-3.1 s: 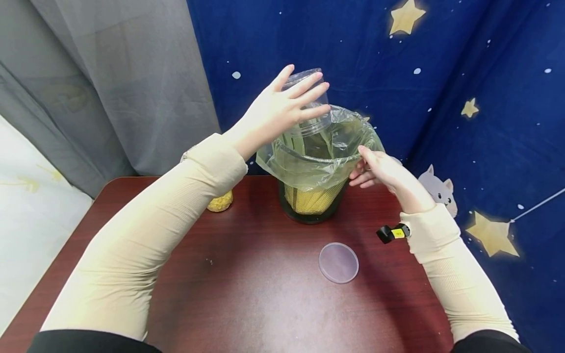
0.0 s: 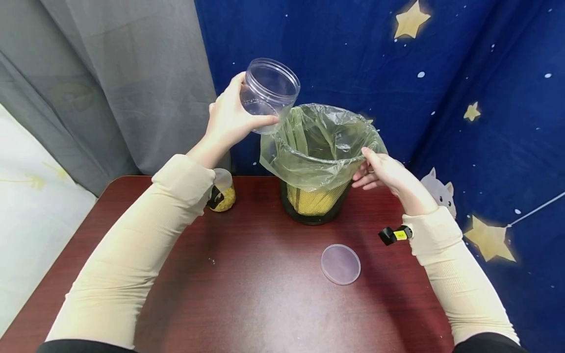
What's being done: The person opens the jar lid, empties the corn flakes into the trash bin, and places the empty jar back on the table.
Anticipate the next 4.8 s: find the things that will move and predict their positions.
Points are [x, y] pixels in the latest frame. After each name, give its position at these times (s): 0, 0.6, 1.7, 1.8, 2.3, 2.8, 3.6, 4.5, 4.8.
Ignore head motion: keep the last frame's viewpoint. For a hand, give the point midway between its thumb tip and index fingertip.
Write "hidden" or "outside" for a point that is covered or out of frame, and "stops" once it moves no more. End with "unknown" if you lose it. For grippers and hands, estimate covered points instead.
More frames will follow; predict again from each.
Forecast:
large clear plastic jar: [268, 95] [245, 97] [195, 117] [191, 121] [169, 142] [157, 162] [145, 189] [154, 203] [154, 204]
left hand: [260, 93] [235, 94] [185, 118] [180, 122] [158, 142] [146, 164] [132, 192] [143, 206] [144, 207]

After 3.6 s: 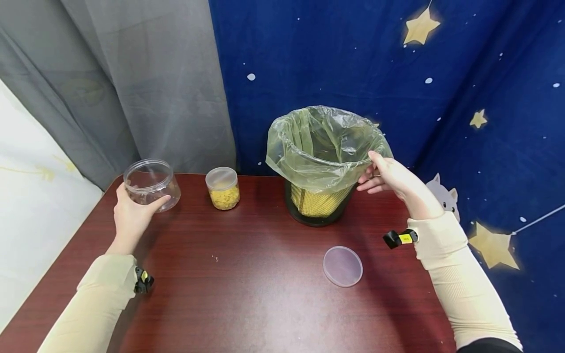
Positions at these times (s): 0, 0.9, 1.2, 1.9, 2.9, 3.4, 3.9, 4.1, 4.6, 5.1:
large clear plastic jar: [153, 186] [161, 201] [161, 201] [163, 204] stops
left hand: [140, 188] [150, 203] [150, 204] [150, 207] [143, 203] [155, 180] [182, 170] [191, 170] [200, 180] [206, 185]

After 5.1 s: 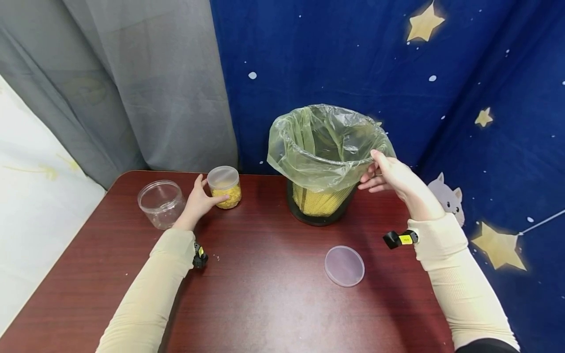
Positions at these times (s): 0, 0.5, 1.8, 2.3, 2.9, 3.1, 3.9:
small lidded jar of corn flakes: [225, 187] [226, 188] [224, 192] [228, 197] [234, 207] [236, 210] [247, 222]
left hand: [208, 184] [214, 185] [215, 190] [218, 196] [225, 204] [228, 209] [239, 221]

